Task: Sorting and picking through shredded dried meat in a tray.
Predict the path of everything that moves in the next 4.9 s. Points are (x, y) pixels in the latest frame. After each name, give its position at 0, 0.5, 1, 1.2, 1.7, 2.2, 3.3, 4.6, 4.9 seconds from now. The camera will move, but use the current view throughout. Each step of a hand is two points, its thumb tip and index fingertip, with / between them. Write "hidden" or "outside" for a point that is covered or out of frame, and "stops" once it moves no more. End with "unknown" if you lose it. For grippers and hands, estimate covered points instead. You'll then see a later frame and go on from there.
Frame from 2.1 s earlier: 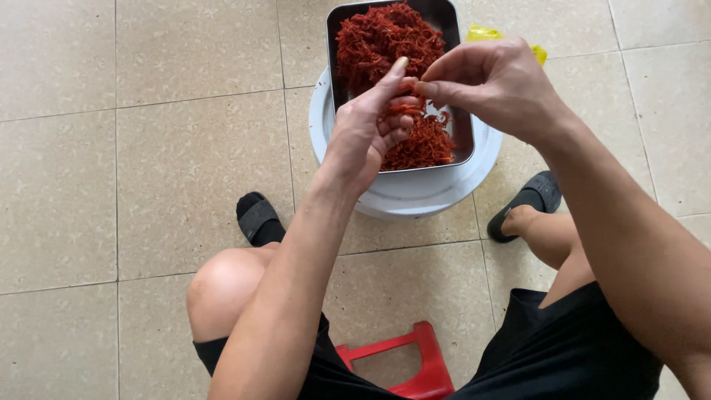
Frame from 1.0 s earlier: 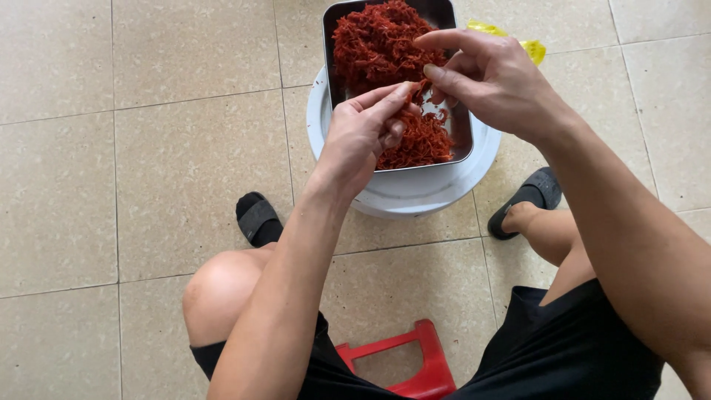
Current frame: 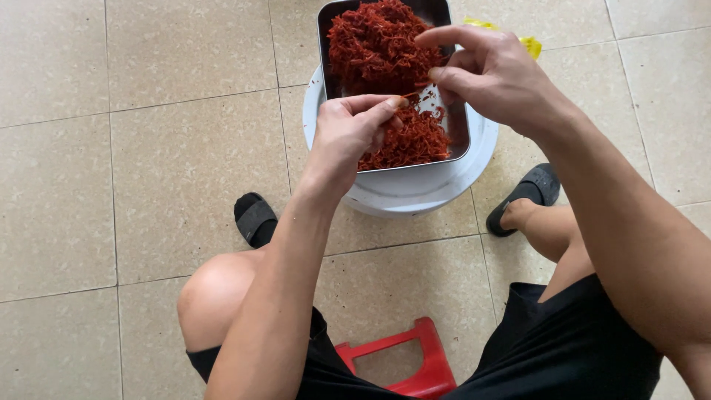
small clump of red shredded dried meat: (409, 98) (400, 101) (412, 90) (415, 93) (409, 88) (403, 82) (413, 83) (399, 87) (386, 82)
left hand: (396, 105)/(402, 105) (391, 91)/(400, 104) (401, 94)/(411, 92) (408, 101)/(416, 99) (405, 94)/(415, 90) (394, 87)/(401, 85) (402, 89)/(413, 83) (396, 98)/(399, 90) (383, 92)/(385, 79)
right hand: (437, 75)/(418, 43) (412, 89)/(419, 111) (418, 74)/(420, 86) (414, 73)/(421, 86) (411, 78)/(415, 88) (408, 70)/(417, 76) (417, 71)/(420, 72) (413, 92)/(410, 89) (419, 85)/(418, 79)

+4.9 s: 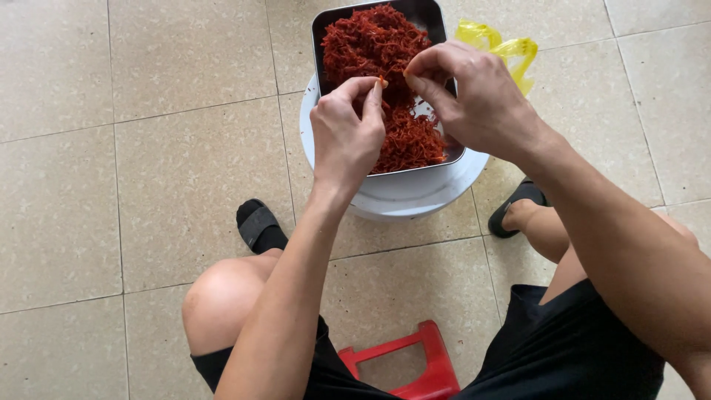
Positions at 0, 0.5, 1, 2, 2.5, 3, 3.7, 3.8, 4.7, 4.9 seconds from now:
small clump of red shredded dried meat: (382, 82) (399, 93) (393, 76) (399, 90) (395, 84) (399, 81) (397, 73) (401, 73) (402, 74) (396, 75)
left hand: (379, 93)/(381, 80) (393, 99)/(394, 90) (385, 86)/(397, 80) (392, 104)/(397, 87) (387, 99)/(392, 81) (385, 99)/(397, 77) (383, 85)/(386, 85) (398, 93)/(400, 83) (401, 95)/(400, 75) (390, 93)/(393, 75)
right hand: (415, 84)/(413, 78) (410, 92)/(412, 98) (405, 91)/(405, 90) (411, 102)/(401, 92) (406, 95)/(402, 90) (413, 84)/(404, 89) (413, 74)/(408, 70) (410, 72)/(407, 72) (411, 88)/(409, 90) (408, 96)/(399, 87)

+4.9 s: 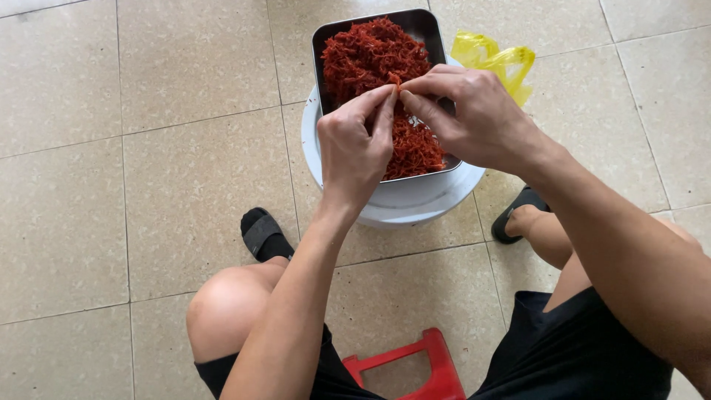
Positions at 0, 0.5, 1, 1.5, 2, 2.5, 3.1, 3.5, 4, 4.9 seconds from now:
small clump of red shredded dried meat: (397, 84) (402, 90) (398, 85) (398, 81) (399, 89) (394, 85) (400, 89) (400, 92) (381, 84) (409, 89)
left hand: (391, 102)/(394, 84) (391, 107)/(395, 97) (373, 102)/(385, 97) (399, 95)/(397, 86) (394, 99)/(396, 94) (387, 97)/(388, 93) (399, 101)/(395, 94) (397, 104)/(396, 93) (380, 95)/(377, 87) (399, 105)/(403, 96)
right hand: (409, 104)/(401, 95) (421, 89)/(421, 94) (429, 81)/(426, 83) (411, 98)/(407, 103) (413, 97)/(411, 96) (418, 100)/(416, 99) (415, 101)/(412, 101) (415, 106)/(412, 105) (422, 97)/(417, 99) (416, 87)/(405, 93)

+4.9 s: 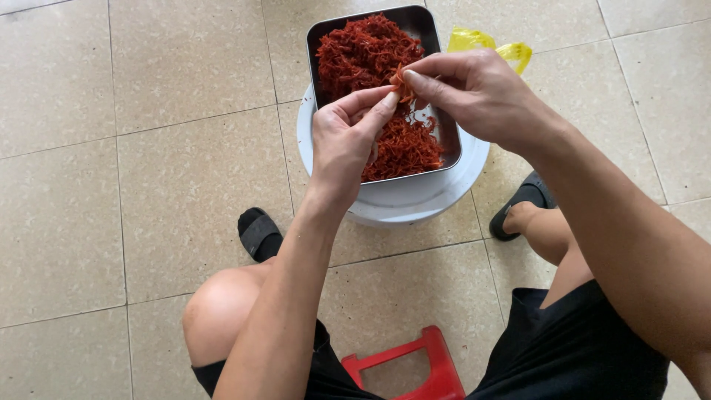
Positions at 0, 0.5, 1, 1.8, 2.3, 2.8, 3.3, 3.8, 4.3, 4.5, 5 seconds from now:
small clump of red shredded dried meat: (402, 84) (394, 91) (392, 91) (389, 87) (395, 94) (404, 94) (397, 92) (363, 116) (385, 89) (385, 87) (388, 78)
left hand: (392, 101)/(397, 92) (390, 101)/(390, 89) (383, 102)/(384, 94) (384, 95)/(387, 83) (393, 105)/(397, 96) (402, 107)/(405, 101) (394, 103)/(398, 96) (343, 85)/(364, 70) (370, 88)/(366, 61) (368, 86)/(367, 61) (370, 85)/(385, 78)
right hand: (409, 83)/(398, 89) (406, 99)/(403, 98) (410, 89)/(411, 92) (403, 101)/(404, 107) (402, 95)/(400, 86) (404, 83)/(411, 83) (408, 101)/(403, 92) (407, 98)/(411, 99) (401, 86)/(400, 97) (394, 103)/(393, 101) (409, 79)/(405, 92)

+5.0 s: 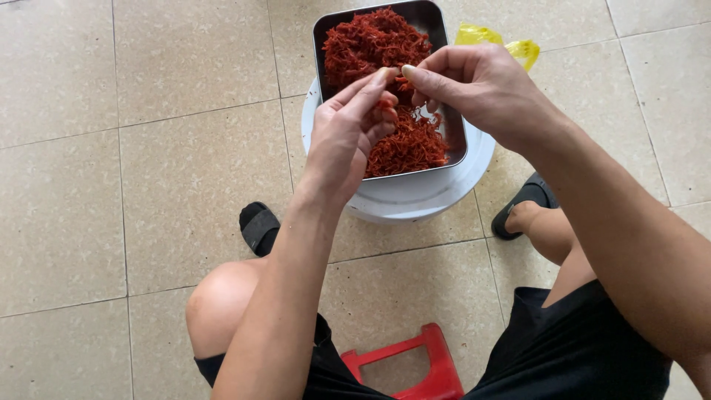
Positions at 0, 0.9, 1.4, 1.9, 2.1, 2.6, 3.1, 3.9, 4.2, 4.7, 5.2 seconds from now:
small clump of red shredded dried meat: (394, 74) (382, 75) (399, 77) (393, 90) (382, 86) (399, 90) (398, 97) (383, 103) (394, 123) (394, 102) (394, 76)
left hand: (377, 82)/(392, 75) (371, 82)/(382, 78) (385, 87)/(397, 88) (381, 101)/(382, 94) (377, 97)/(383, 93) (392, 100)/(399, 100) (393, 108)/(399, 104) (377, 110)/(378, 109) (394, 128)/(389, 133) (378, 101)/(388, 75) (386, 93)/(396, 79)
right hand: (416, 76)/(411, 90) (426, 80)/(428, 90) (407, 91)/(401, 84) (408, 94)/(408, 91) (423, 80)/(423, 76) (408, 102)/(407, 94) (408, 105)/(407, 99) (417, 90)/(418, 84) (427, 112)/(423, 102) (402, 99)/(406, 109) (415, 78)/(408, 81)

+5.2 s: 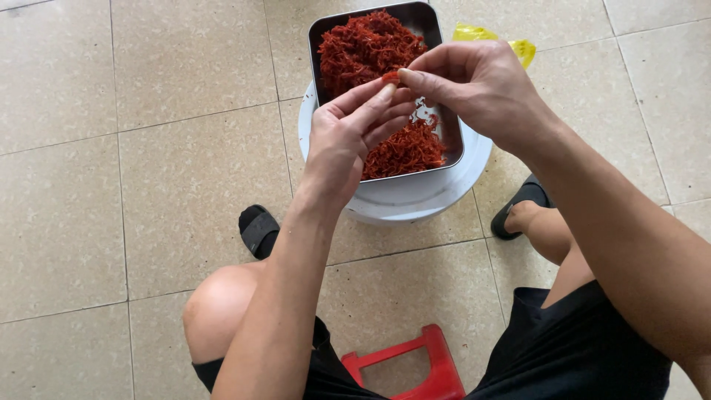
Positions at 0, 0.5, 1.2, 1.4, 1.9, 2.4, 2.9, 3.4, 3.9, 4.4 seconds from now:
small clump of red shredded dried meat: (391, 78) (380, 73) (399, 95) (389, 89) (391, 95) (393, 96) (381, 92) (391, 93) stops
left hand: (383, 95)/(393, 81) (369, 83)/(375, 72) (390, 100)/(396, 94) (384, 97)/(389, 91) (388, 106)/(391, 97) (393, 107)/(391, 100) (380, 97)/(377, 93) (391, 100)/(387, 94) (394, 105)/(387, 96) (386, 105)/(383, 97)
right hand: (412, 79)/(405, 83) (416, 64)/(421, 87) (408, 69)/(413, 78) (415, 75)/(423, 78) (407, 107)/(397, 95) (409, 96)/(406, 96) (430, 60)/(430, 62) (406, 107)/(403, 100) (410, 100)/(405, 96) (412, 97)/(408, 93)

